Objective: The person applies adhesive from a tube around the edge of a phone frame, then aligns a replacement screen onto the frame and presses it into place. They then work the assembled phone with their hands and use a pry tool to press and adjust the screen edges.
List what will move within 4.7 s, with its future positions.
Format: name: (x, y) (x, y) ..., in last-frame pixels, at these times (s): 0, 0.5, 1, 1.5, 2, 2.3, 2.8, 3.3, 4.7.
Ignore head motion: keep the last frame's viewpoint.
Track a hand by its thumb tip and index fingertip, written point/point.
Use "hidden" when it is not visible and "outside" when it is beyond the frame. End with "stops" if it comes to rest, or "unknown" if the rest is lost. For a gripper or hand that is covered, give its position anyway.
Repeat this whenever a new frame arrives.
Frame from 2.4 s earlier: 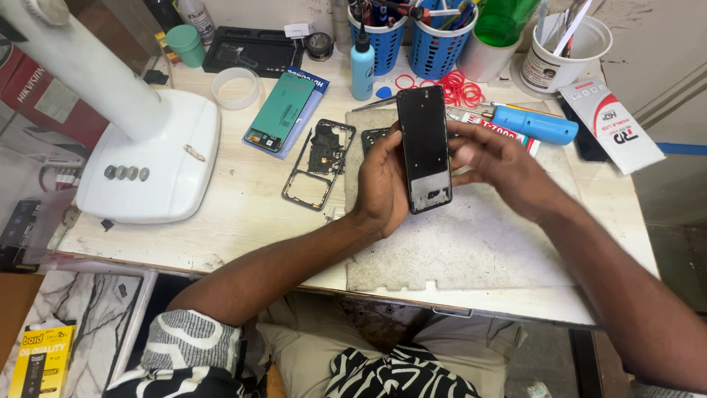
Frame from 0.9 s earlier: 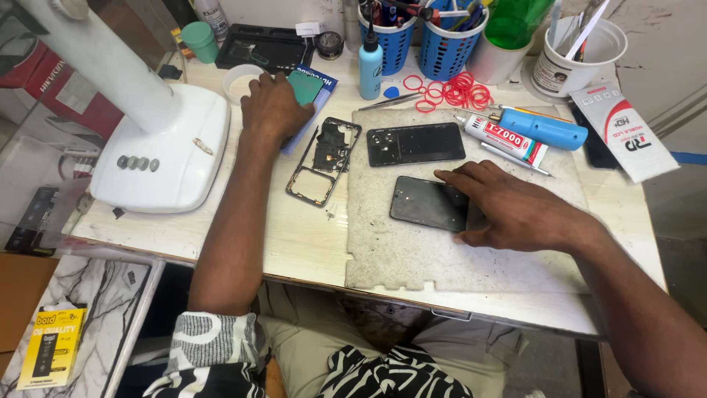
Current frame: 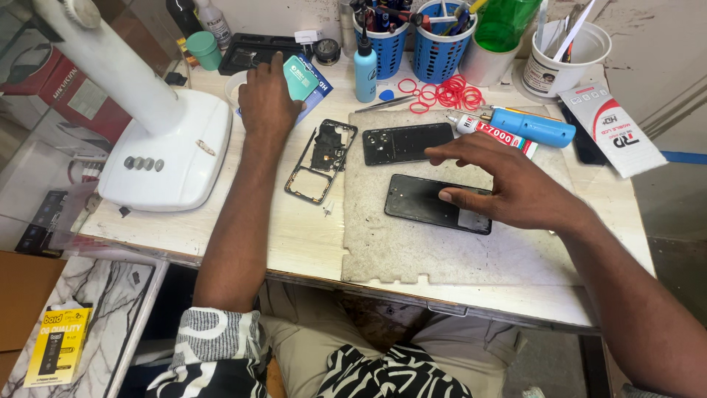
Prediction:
replacement screen with green backing: (296, 82) (292, 89) (296, 69) (443, 122) (444, 162) (443, 173) (445, 174) (448, 179) (471, 109)
left hand: (312, 100)/(279, 31) (315, 106)/(273, 46) (317, 80)/(276, 0) (433, 154)/(430, 81) (434, 163)/(439, 140) (427, 169)/(441, 163) (428, 174)/(441, 164) (436, 181)/(444, 165) (455, 208)/(456, 159)
right hand: (441, 199)/(425, 152) (437, 204)/(421, 157) (437, 201)/(421, 157) (482, 138)/(473, 117) (510, 146)/(500, 137) (521, 159)/(503, 151) (523, 164)/(506, 158) (513, 170)/(507, 166) (489, 158)/(487, 168)

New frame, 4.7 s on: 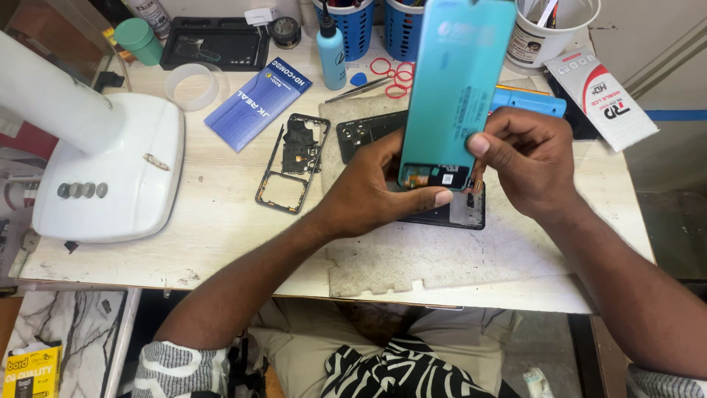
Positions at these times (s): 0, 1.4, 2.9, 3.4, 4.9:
black phone body with exposed battery: (440, 212) (427, 200) (468, 176) (446, 165) (429, 187)
replacement screen with green backing: (455, 91) (531, 75) (603, 56) (659, 169) (516, 194)
left hand: (444, 202)/(441, 146) (369, 230)/(394, 146) (457, 212)/(462, 109) (436, 206)/(413, 88) (410, 187)/(433, 98)
right hand: (477, 142)/(475, 153) (554, 136)/(483, 70) (631, 96)/(570, 39) (550, 220)/(672, 107) (517, 248)/(543, 191)

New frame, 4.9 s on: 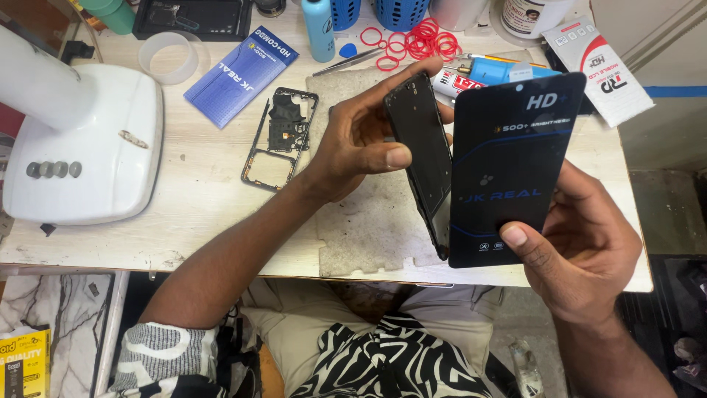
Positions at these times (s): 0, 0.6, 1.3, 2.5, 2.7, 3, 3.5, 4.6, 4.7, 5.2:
black phone body with exposed battery: (422, 164) (420, 159) (419, 182) (433, 171) (430, 179) (427, 191) (417, 211) (438, 197) (443, 192) (453, 207)
replacement screen with green backing: (511, 171) (476, 161) (458, 163) (478, 168) (472, 175) (460, 188) (444, 199) (452, 192) (451, 183) (424, 183)
left hand: (402, 164)/(428, 69) (409, 161)/(428, 74) (408, 166)/(433, 73) (422, 161)/(436, 102) (425, 163)/(425, 110) (420, 178)/(426, 119) (407, 188)/(429, 128) (429, 176)/(424, 136) (423, 175)/(424, 137) (354, 162)/(457, 138)
right hand: (510, 226)/(539, 168) (499, 202)/(530, 132) (490, 207)/(498, 169) (499, 206)/(507, 171) (493, 209)/(497, 174) (488, 215)/(490, 179) (477, 227)/(480, 189) (436, 248)/(454, 181) (444, 247)/(459, 180) (492, 274)/(481, 195)

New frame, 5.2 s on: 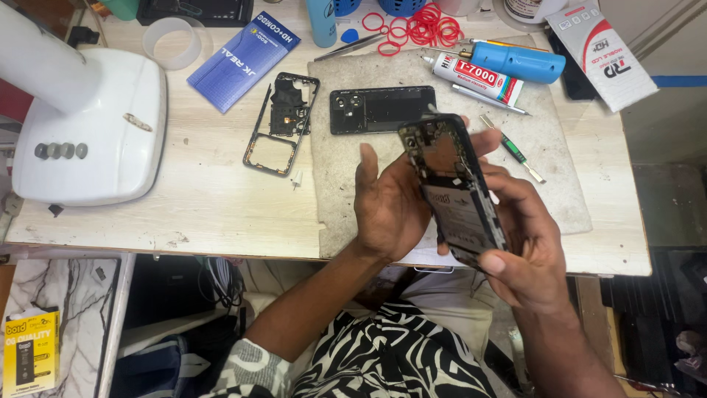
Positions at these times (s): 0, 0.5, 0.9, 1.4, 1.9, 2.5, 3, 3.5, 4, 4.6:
black phone body with exposed battery: (453, 191) (458, 219) (453, 204) (455, 198) (440, 211) (416, 115) (471, 110) (483, 125) (488, 136) (479, 134)
replacement screen with green backing: (425, 168) (393, 167) (386, 174) (387, 161) (382, 155) (376, 145) (421, 128) (424, 151) (427, 156) (418, 150)
left hand: (355, 145)/(458, 123) (387, 257)/(485, 128) (407, 243)/(479, 148) (402, 231)/(474, 121) (383, 246)/(459, 126) (354, 128)/(438, 21) (429, 112)/(518, 4) (424, 134)/(528, 30) (435, 145)/(532, 62) (423, 124)/(527, 42)
right hand: (490, 257)/(482, 180) (554, 247)/(463, 185) (533, 213)/(447, 188) (529, 206)/(442, 185) (524, 216)/(427, 203) (525, 205)/(480, 179) (506, 202)/(479, 179) (503, 223)/(480, 198) (493, 232)/(478, 208) (524, 228)/(478, 208)

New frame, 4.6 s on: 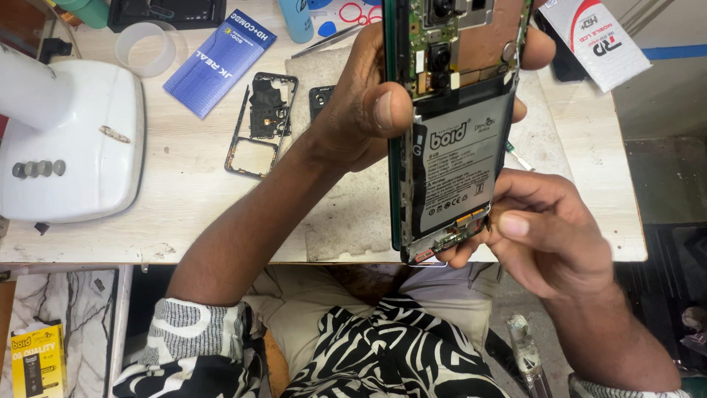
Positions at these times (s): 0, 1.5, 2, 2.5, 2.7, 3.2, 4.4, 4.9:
black phone body with exposed battery: (460, 127) (452, 134) (452, 134) (450, 133) (447, 134) (438, 128) (442, 135) (442, 138)
replacement screen with green backing: (394, 149) (399, 169) (402, 177) (401, 176) (398, 175) (385, 159) (390, 162) (389, 166)
left hand: (392, 125)/(504, 26) (378, 140)/(413, 12) (383, 155)/(423, 26) (385, 146)/(418, 15) (380, 158)/(469, 34) (367, 138)/outside (381, 144)/(483, 17) (377, 149)/(477, 18)
right hand: (512, 220)/(465, 201) (512, 219)/(481, 197) (511, 221)/(488, 190) (501, 216)/(485, 202) (502, 216)/(484, 202) (519, 227)/(471, 205) (513, 224)/(461, 210) (501, 231)/(464, 213)

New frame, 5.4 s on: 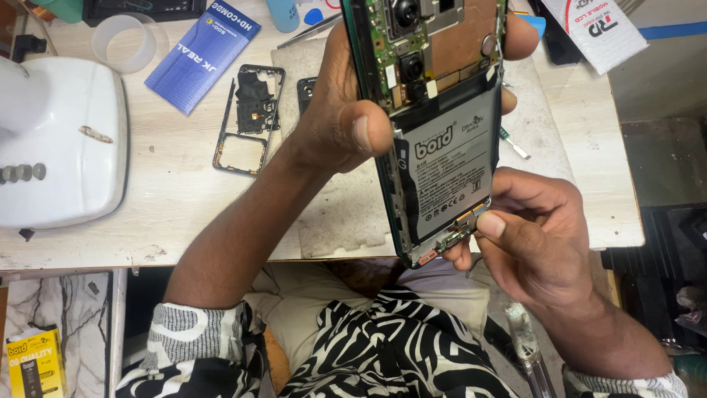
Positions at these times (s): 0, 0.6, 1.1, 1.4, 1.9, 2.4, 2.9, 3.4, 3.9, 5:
black phone body with exposed battery: (435, 130) (434, 130) (423, 126) (430, 129) (422, 111) (415, 84) (471, 79) (446, 109) (450, 131) (462, 155)
replacement screen with green backing: (383, 166) (386, 176) (374, 170) (379, 174) (374, 145) hidden hidden hidden hidden (462, 134)
left hand: (370, 153)/(476, 6) (363, 160)/(458, 5) (368, 154)/outside (369, 153)/outside (357, 124)/(463, 4) (422, 22)/(454, 3) (412, 53)/(417, 45) (431, 143)/(433, 126) (428, 155)/(422, 148) (431, 189)/(428, 154)
right hand: (489, 218)/(459, 207) (489, 214)/(462, 199) (502, 223)/(455, 197) (479, 210)/(451, 207) (471, 209)/(445, 177) (436, 167)/(429, 148) (569, 89)/(561, 79) (465, 35)/(461, 28) (464, 102)/(460, 68) (453, 166)/(454, 121)

